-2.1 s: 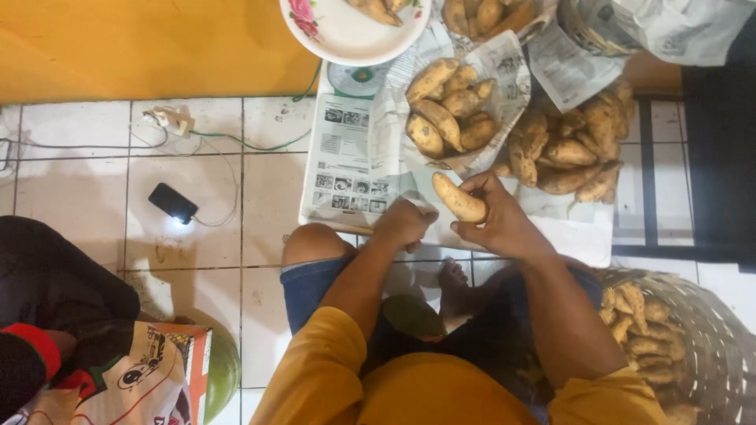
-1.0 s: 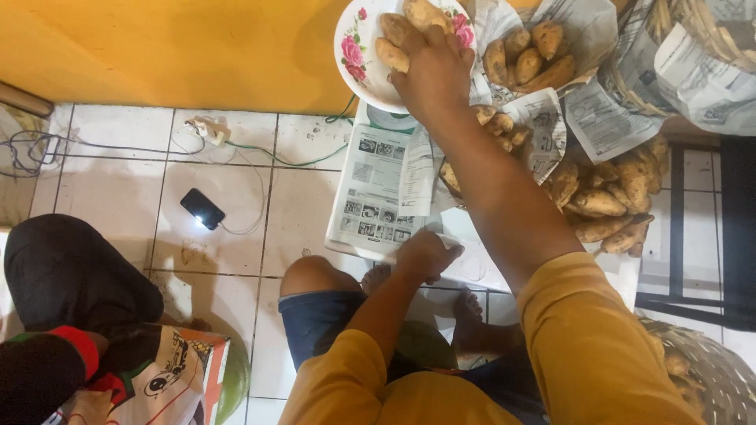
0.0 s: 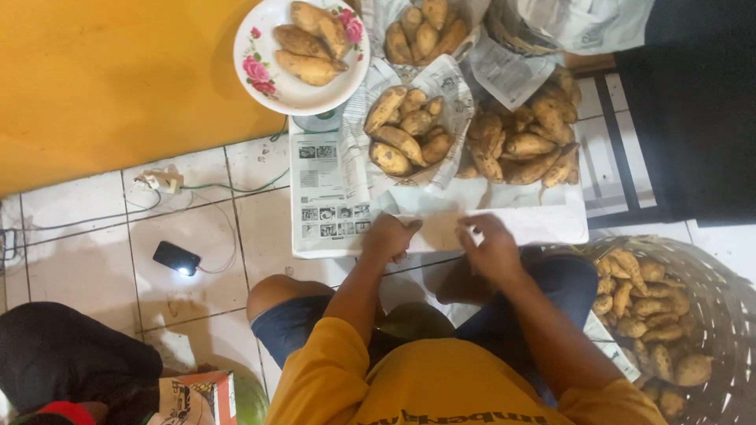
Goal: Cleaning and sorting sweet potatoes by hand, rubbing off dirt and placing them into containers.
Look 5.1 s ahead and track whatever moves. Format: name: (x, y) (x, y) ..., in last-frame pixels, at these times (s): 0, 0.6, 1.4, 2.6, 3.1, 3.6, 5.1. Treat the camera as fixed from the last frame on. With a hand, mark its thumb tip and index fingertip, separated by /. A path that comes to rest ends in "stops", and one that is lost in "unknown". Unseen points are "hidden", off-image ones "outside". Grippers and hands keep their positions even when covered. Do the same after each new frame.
long tapered sweet potato: (532, 170) (537, 169) (511, 208) (441, 255) stops
left hand: (417, 223)/(405, 243) (420, 221)/(409, 248) (419, 228)/(410, 250) (405, 239)/(415, 229) (446, 259)/(425, 223) (440, 248)/(430, 225) (432, 232)/(428, 228)
right hand: (463, 233)/(464, 222) (523, 192)/(529, 165) (502, 222)/(504, 203) (458, 272)/(458, 242) (462, 271)/(466, 246) (457, 273)/(463, 250) (455, 270)/(449, 261)

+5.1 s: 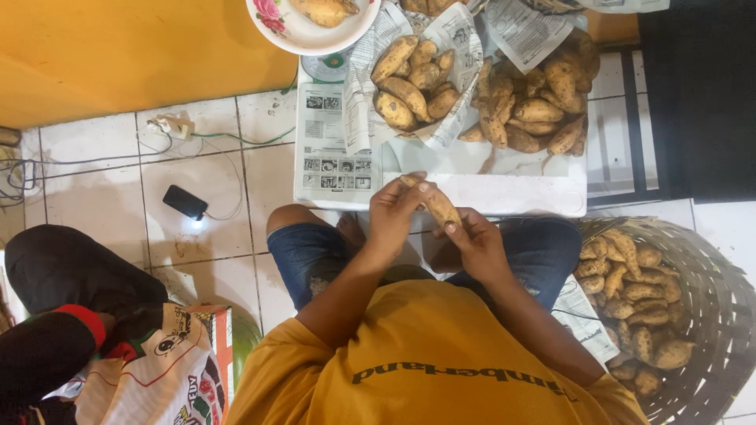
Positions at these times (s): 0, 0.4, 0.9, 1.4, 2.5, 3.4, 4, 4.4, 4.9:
long tapered sweet potato: (436, 202) (433, 202) (433, 199) (445, 207) (469, 213) (438, 202) (437, 199) (436, 201) (437, 208)
left hand: (429, 183)/(426, 180) (423, 183)/(418, 173) (438, 203)/(425, 180) (425, 204)/(424, 205) (448, 211)/(446, 206) (427, 196)/(421, 174) (426, 195)/(417, 169) (430, 203)/(416, 170) (440, 218)/(417, 181)
right hand: (448, 224)/(443, 216) (445, 219)/(443, 204) (447, 227)/(454, 201) (467, 214)/(473, 198) (450, 220)/(460, 213) (465, 217)/(448, 227) (464, 220)/(448, 225) (457, 224)/(448, 216) (462, 227)/(450, 217)

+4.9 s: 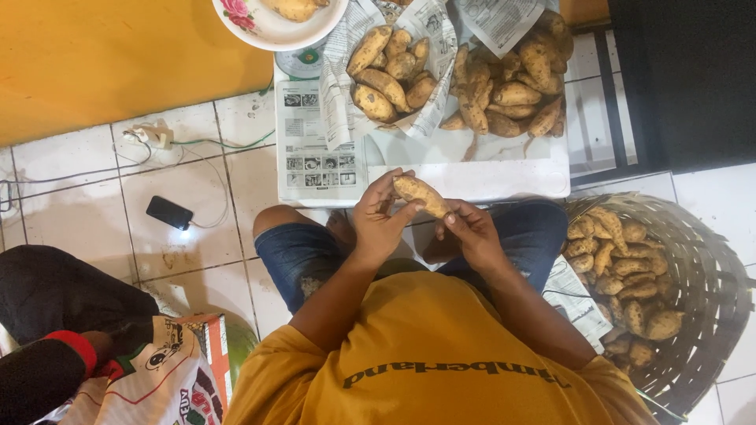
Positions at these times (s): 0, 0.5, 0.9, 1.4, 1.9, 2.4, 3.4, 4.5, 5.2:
long tapered sweet potato: (422, 196) (421, 189) (416, 193) (416, 192) (416, 195) (418, 195) (426, 195) (432, 194) (442, 201)
left hand: (425, 206)/(399, 170) (431, 206)/(398, 162) (416, 195)/(403, 171) (418, 196)/(405, 172) (399, 186)/(400, 171) (393, 182)/(395, 168) (415, 199)/(402, 176) (405, 194)/(411, 176) (427, 208)/(425, 189)
right hand: (448, 214)/(436, 205) (443, 213)/(441, 201) (436, 217)/(438, 200) (437, 215)/(435, 200) (439, 215)/(439, 198) (440, 213)/(443, 196) (446, 204)/(453, 188) (466, 192)/(463, 175) (464, 192)/(469, 169)

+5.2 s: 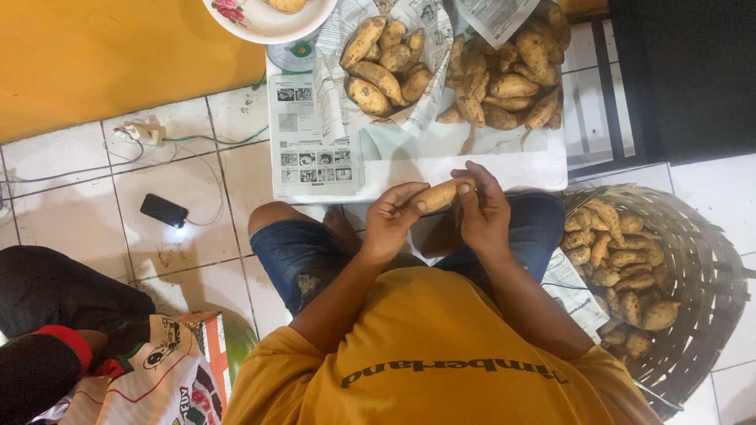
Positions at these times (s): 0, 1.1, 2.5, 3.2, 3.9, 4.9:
long tapered sweet potato: (438, 196) (431, 192) (418, 192) (423, 191) (418, 196) (416, 195)
left hand: (424, 203)/(421, 184) (412, 194)/(411, 180) (394, 186)/(390, 169) (402, 190)/(391, 165) (379, 179)/(384, 177) (396, 187)/(395, 166)
right hand: (461, 187)/(466, 164) (461, 190)/(456, 177) (436, 215)/(436, 195) (438, 214)/(443, 191) (434, 218)/(440, 197) (428, 212)/(432, 191)

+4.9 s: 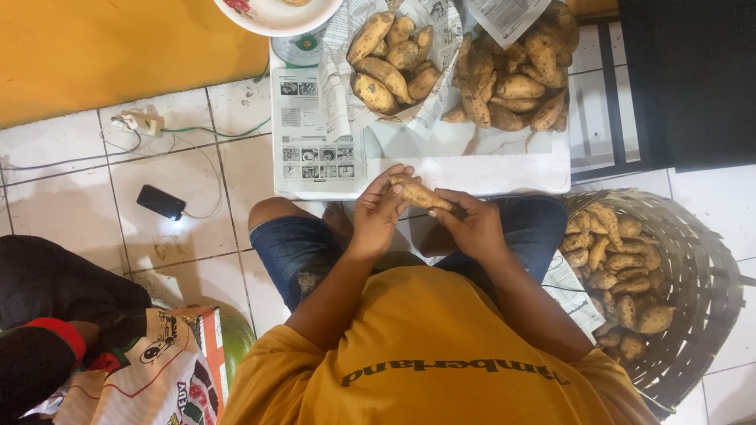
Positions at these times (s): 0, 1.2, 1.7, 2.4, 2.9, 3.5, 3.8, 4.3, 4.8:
long tapered sweet potato: (421, 195) (427, 201) (442, 215) (446, 215) (453, 204) (452, 194) (456, 191) stops
left hand: (402, 186)/(400, 165) (427, 207)/(414, 176) (436, 217)/(443, 190) (444, 222)/(443, 206) (444, 224)/(446, 207) (444, 225)/(436, 198) (446, 221)/(439, 200) (445, 221)/(440, 200) (438, 212)/(439, 200)
right hand: (432, 212)/(437, 191) (448, 207)/(447, 194) (445, 200)/(444, 177) (460, 188)/(453, 177) (481, 178)/(470, 169) (455, 188)/(459, 165) (461, 189)/(464, 163) (459, 196)/(462, 173) (458, 198)/(460, 172)

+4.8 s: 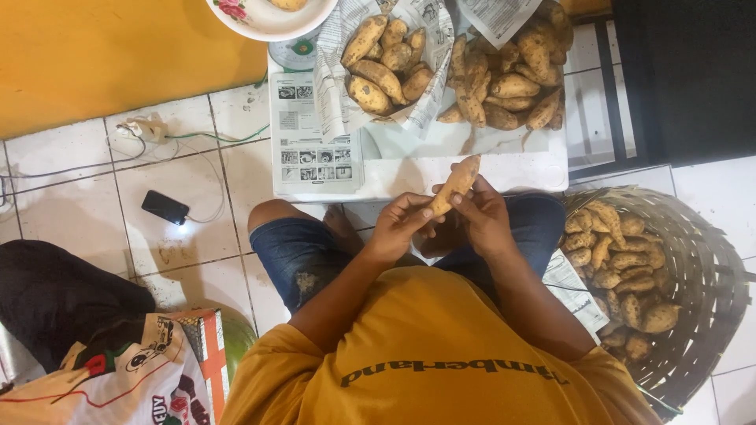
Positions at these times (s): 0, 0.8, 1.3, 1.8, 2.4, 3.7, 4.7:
long tapered sweet potato: (455, 187) (454, 185) (451, 181) (452, 188) (446, 184) (413, 192) (415, 192)
left hand: (432, 211)/(434, 199) (430, 208)/(431, 198) (431, 213)/(426, 199) (436, 218)/(430, 203) (429, 211)/(429, 203) (404, 191)/(396, 173) (394, 185)/(391, 166)
right hand: (452, 196)/(453, 171) (451, 193)/(448, 173) (439, 192)/(440, 180) (461, 176)/(454, 171) (443, 198)/(450, 178) (430, 213)/(435, 193) (435, 210)/(442, 190)

